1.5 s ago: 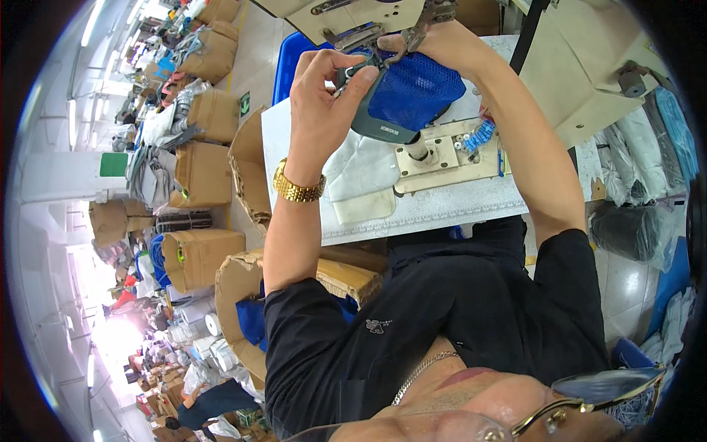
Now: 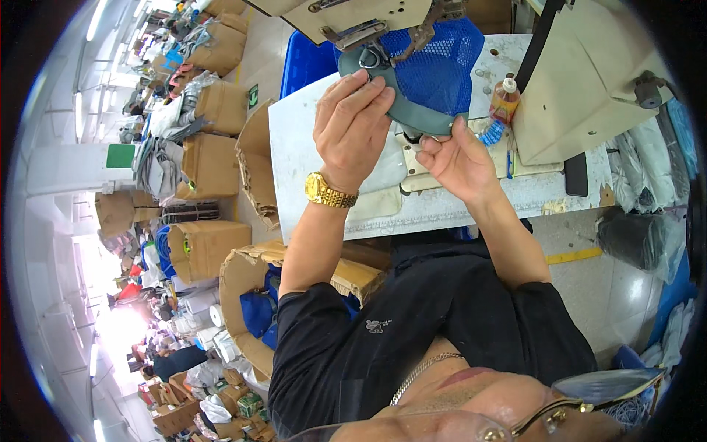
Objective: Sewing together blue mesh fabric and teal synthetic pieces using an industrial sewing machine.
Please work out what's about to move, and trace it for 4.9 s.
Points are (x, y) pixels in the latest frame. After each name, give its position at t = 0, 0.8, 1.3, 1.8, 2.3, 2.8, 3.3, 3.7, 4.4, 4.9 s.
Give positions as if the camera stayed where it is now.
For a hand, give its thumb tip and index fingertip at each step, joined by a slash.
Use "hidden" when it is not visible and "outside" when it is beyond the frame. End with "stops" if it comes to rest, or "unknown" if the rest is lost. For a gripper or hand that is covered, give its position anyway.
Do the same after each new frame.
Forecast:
blue mesh shoe upper with teal trim: (422, 77) (423, 69) (432, 66) (451, 77) (459, 87) (461, 97) (459, 92) (458, 97) (456, 89) (453, 84)
left hand: (385, 105)/(389, 93) (387, 95)/(391, 85) (384, 93)/(390, 82) (384, 93)/(383, 78) (381, 91)/(383, 70) (384, 94)/(383, 75) (384, 89)/(382, 69) (387, 93)/(391, 77) (391, 94)/(388, 75) (391, 92)/(386, 71)
right hand: (463, 120)/(445, 119) (460, 105)/(443, 102) (475, 87)/(450, 83) (471, 132)/(445, 106) (467, 152)/(443, 128) (455, 168)/(438, 154) (509, 177)/(500, 156) (507, 148)/(509, 118) (504, 129)/(507, 94) (501, 112)/(500, 88)

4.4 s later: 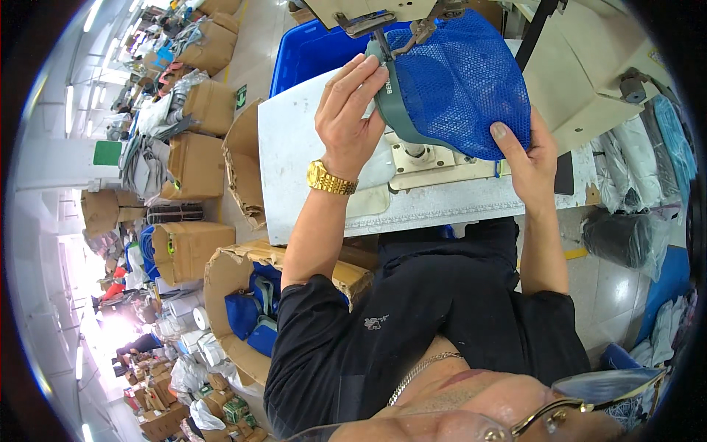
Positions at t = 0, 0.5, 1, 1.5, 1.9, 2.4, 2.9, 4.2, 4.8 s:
blue mesh shoe upper with teal trim: (451, 86) (448, 81) (447, 76) (445, 76) (441, 79) (440, 94) (443, 101) (397, 131) (378, 128)
left hand: (387, 90)/(387, 70) (388, 88)/(385, 66) (384, 87)/(383, 63) (386, 89)/(388, 70) (384, 86)/(391, 71) (395, 95)/(402, 80) (411, 97)/(404, 84) (388, 83)/(357, 59) (389, 95)/(372, 46)
right hand: (496, 125)/(499, 93) (494, 109)/(493, 87) (488, 96)/(488, 70) (481, 84)/(487, 39) (476, 76)/(485, 46) (446, 77)/(440, 64) (445, 72)/(424, 57) (415, 98)/(406, 59) (398, 101)/(399, 55)

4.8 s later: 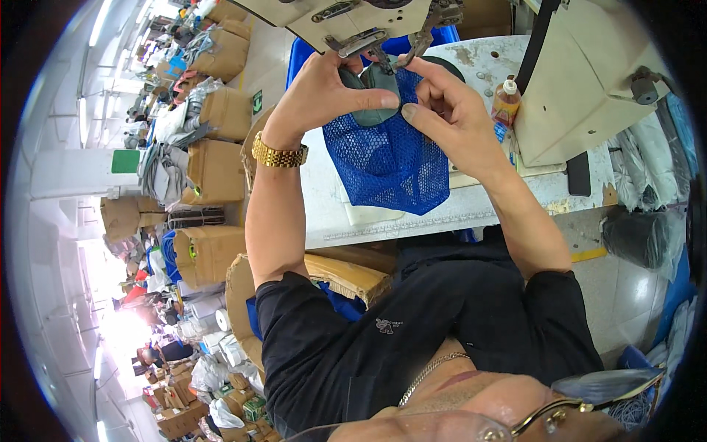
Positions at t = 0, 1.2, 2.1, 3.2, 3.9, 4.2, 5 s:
blue mesh shoe upper with teal trim: (387, 141) (390, 134) (411, 117) (412, 102) (413, 96) (416, 93) (407, 90)
left hand: (396, 108)/(376, 57) (386, 90)/(381, 45) (382, 85)/(381, 53) (389, 80)/(363, 77) (384, 70)/(362, 78) (384, 70)/(364, 80) (370, 49)/(377, 46)
right hand: (405, 114)/(404, 66) (405, 101)/(397, 59) (413, 75)/(402, 65) (430, 74)/(409, 60) (436, 65)/(417, 59) (439, 64)/(425, 55) (429, 73)/(421, 51)

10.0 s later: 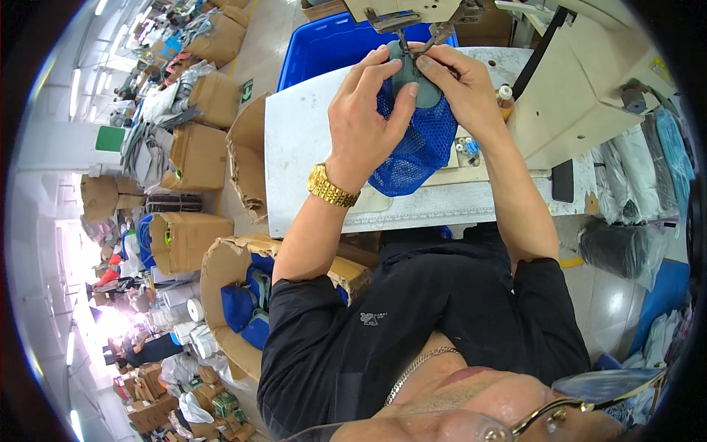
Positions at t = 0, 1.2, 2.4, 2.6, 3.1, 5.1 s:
blue mesh shoe upper with teal trim: (413, 122) (416, 113) (414, 120) (417, 119) (414, 115) (422, 103)
left hand: (412, 88)/(399, 62) (415, 141)/(383, 117) (417, 97)/(400, 71) (422, 97)/(397, 65) (419, 91)/(392, 64) (427, 74)/(416, 54)
right hand: (420, 63)/(410, 51) (458, 72)/(411, 97) (430, 58)/(416, 59) (428, 55)/(415, 58) (424, 51)/(411, 54) (662, 156)/(659, 144)

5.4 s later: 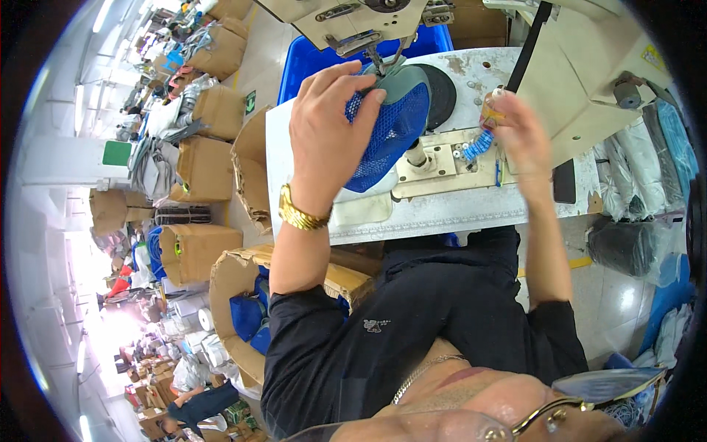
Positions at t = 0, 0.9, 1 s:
right hand: (515, 125)/(514, 97) (411, 85)/(399, 83) (411, 85)/(398, 82)

